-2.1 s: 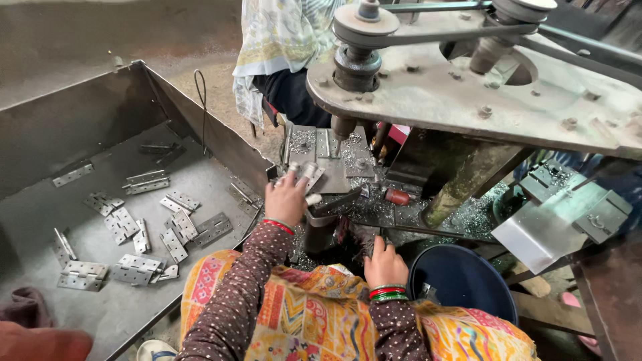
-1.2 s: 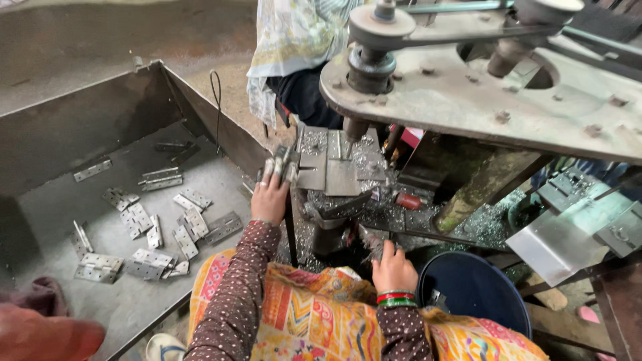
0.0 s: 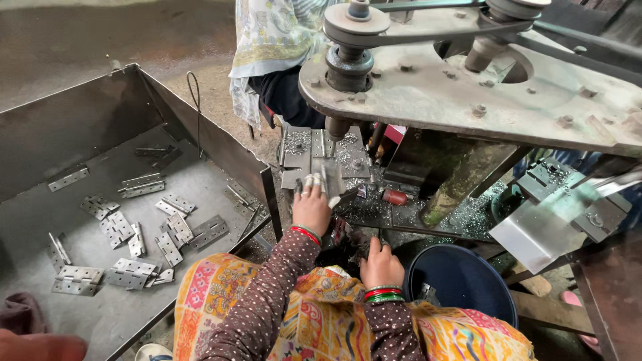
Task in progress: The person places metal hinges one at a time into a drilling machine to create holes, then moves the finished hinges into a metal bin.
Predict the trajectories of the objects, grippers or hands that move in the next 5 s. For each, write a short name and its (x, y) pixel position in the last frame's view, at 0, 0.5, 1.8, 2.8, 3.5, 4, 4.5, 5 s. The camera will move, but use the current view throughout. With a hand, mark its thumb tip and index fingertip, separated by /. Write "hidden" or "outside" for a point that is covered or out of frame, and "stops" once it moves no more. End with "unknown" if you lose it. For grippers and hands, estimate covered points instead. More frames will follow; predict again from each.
steel hinge: (323, 178) (319, 165) (316, 147) (320, 160) (303, 170) (308, 176) (320, 167) (321, 163)
steel hinge: (322, 143) (320, 140) (318, 124) hidden hidden hidden hidden hidden
left hand: (323, 199)/(321, 184) (326, 183)/(323, 180) (319, 168)/(320, 170) (321, 193)/(320, 186) (321, 180)/(316, 167) (324, 197)/(310, 189) (327, 183)/(322, 183) (327, 179)/(320, 182)
right hand: (363, 260)/(375, 238) (362, 260)/(375, 238) (357, 290)/(377, 252) (362, 263)/(375, 243) (361, 260)/(376, 246) (362, 261)/(375, 247) (360, 261)/(374, 246) (357, 284)/(378, 250)

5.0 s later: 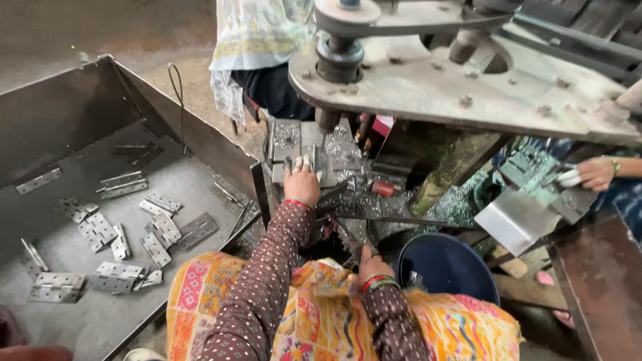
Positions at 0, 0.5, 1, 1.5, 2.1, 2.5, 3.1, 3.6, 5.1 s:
steel hinge: (311, 158) (310, 152) (310, 143) (310, 137) (314, 143) stops
steel hinge: (114, 277) (114, 277) (114, 277) (114, 277) (114, 277) (114, 277) (116, 288) (120, 288) (309, 162)
left hand: (318, 174)/(311, 177) (311, 175)/(310, 174) (312, 168)/(311, 168) (314, 158)/(313, 161) (178, 237)/(170, 232) (127, 304)/(88, 301) (113, 293)/(93, 275) (106, 304)/(115, 283) (311, 186)/(309, 180)
right hand: (349, 278)/(370, 243) (350, 280)/(371, 248) (350, 283)/(369, 246) (349, 283)/(369, 243) (362, 255)/(376, 236) (359, 259)/(371, 240) stops

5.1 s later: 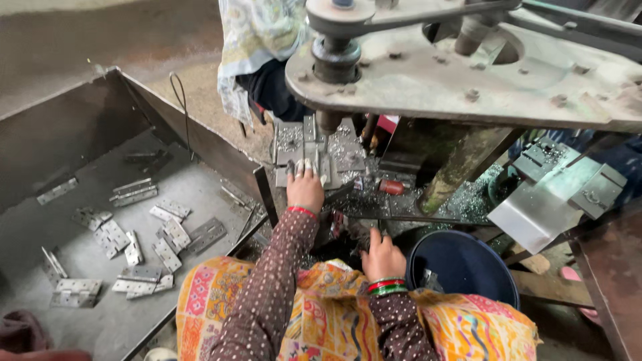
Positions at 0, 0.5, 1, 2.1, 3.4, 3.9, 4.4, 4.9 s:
steel hinge: (313, 160) (310, 157) (311, 154) (311, 137) (319, 171) (312, 156) (314, 150) (314, 145)
left hand: (316, 184)/(313, 179) (315, 179)/(313, 174) (313, 177)/(312, 175) (315, 163)/(314, 162) (325, 193)/(315, 184) (325, 173)/(313, 181) (318, 172)/(315, 172) (315, 168)/(314, 167)
right hand: (362, 253)/(373, 229) (359, 277)/(377, 241) (359, 280)/(377, 244) (362, 268)/(379, 239) (365, 256)/(374, 235) (358, 273)/(379, 243) stops

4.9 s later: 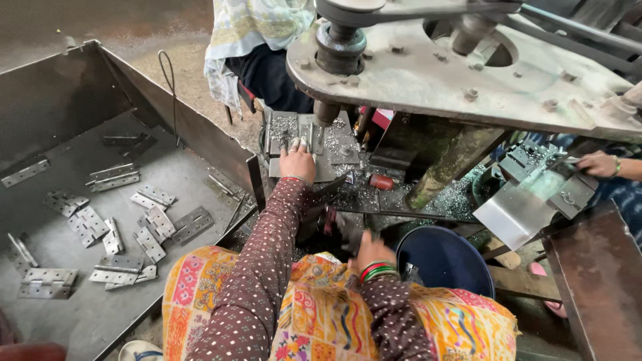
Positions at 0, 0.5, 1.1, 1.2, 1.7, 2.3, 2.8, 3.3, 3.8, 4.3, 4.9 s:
steel hinge: (309, 135) (306, 135) (308, 133) (308, 132) (308, 132) (308, 132) (308, 132) (308, 132) (311, 113) stops
steel hinge: (117, 269) (117, 269) (117, 269) (117, 269) (113, 286) (95, 288) (269, 178) (310, 161) (309, 144) stops
left hand: (309, 159)/(307, 158) (308, 162)/(307, 163) (312, 163)/(310, 160) (288, 173)/(288, 164) (153, 278)/(106, 267) (89, 294)/(86, 283) (267, 198)/(281, 184) (313, 180)/(310, 175) (313, 168)/(311, 168) (310, 167)/(308, 166) (311, 172)/(309, 171)
right hand: (349, 267)/(370, 237) (350, 263)/(369, 236) (350, 270)/(370, 239) (350, 267)/(367, 237) (358, 253)/(372, 235) (357, 253)/(373, 235) (354, 253)/(369, 232) (355, 254)/(368, 231) (352, 258)/(371, 236) (350, 259)/(369, 236) (351, 270)/(370, 239)

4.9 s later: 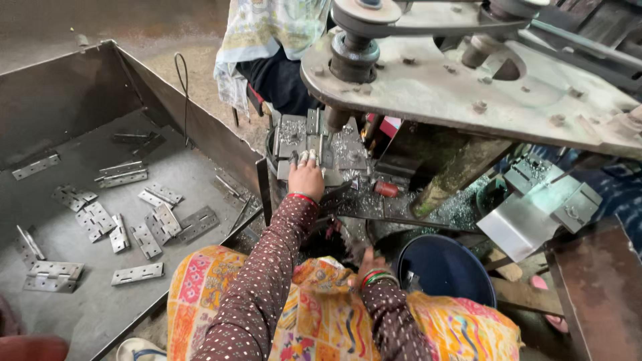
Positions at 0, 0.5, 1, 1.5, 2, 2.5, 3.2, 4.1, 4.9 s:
cloth-wrapped drill lever: (354, 247) (352, 248) (352, 245) (358, 237) (357, 234) (357, 236) (354, 247) stops
steel hinge: (316, 149) (315, 143) (314, 137) (319, 164) (315, 142) (314, 168) (315, 157) (316, 143) (318, 139)
left hand: (317, 176)/(316, 175) (315, 168)/(315, 169) (316, 162)/(315, 161) (325, 192)/(322, 178) (321, 159)/(320, 150) (326, 186)/(312, 173) (319, 177)/(316, 171) (315, 166)/(314, 164) (277, 184)/(277, 177)
right hand: (352, 274)/(372, 245) (353, 273)/(372, 244) (351, 271)/(372, 244) (363, 254)/(375, 234) (361, 252)/(374, 235) (362, 256)/(373, 236) (350, 277)/(371, 251) (349, 285)/(372, 249) (360, 266)/(377, 253)

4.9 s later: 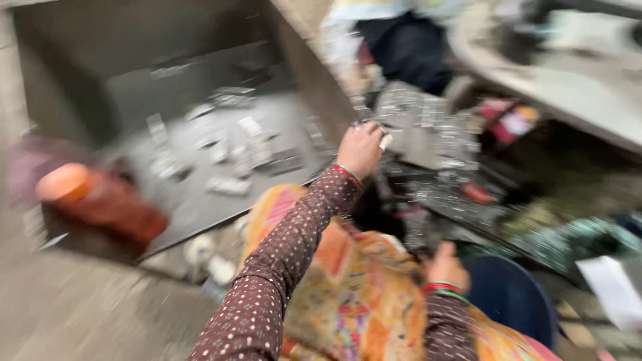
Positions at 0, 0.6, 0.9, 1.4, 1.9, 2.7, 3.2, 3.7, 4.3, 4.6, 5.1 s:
cloth-wrapped drill lever: (421, 234) (434, 232) (436, 232) (427, 233) (431, 233) (428, 232) (426, 229) (425, 230) (425, 229) (416, 238) (425, 237)
steel hinge: (431, 115) (431, 115) (431, 115) (431, 115) (431, 115) (431, 115) (428, 101) (430, 95) hidden hidden hidden
steel hinge: (228, 186) (227, 197) (228, 196) (254, 160) (408, 142) (421, 134) (419, 128) (420, 121) (426, 118) stops
left hand: (375, 146)/(377, 139) (217, 204)/(221, 192) (219, 200)/(223, 186) (252, 173)/(258, 164) (401, 160)/(409, 140) (420, 153)/(416, 144) (415, 152)/(413, 145) (412, 147)/(410, 145) stops
right hand: (422, 255)/(445, 250) (432, 253)/(454, 241) (433, 254)/(455, 242) (426, 254)/(447, 242) (428, 254)/(449, 239) (422, 253)/(446, 242) (420, 254)/(446, 241) (418, 256)/(448, 237) (415, 259)/(451, 236) (402, 269)/(435, 248) (410, 264)/(443, 245)

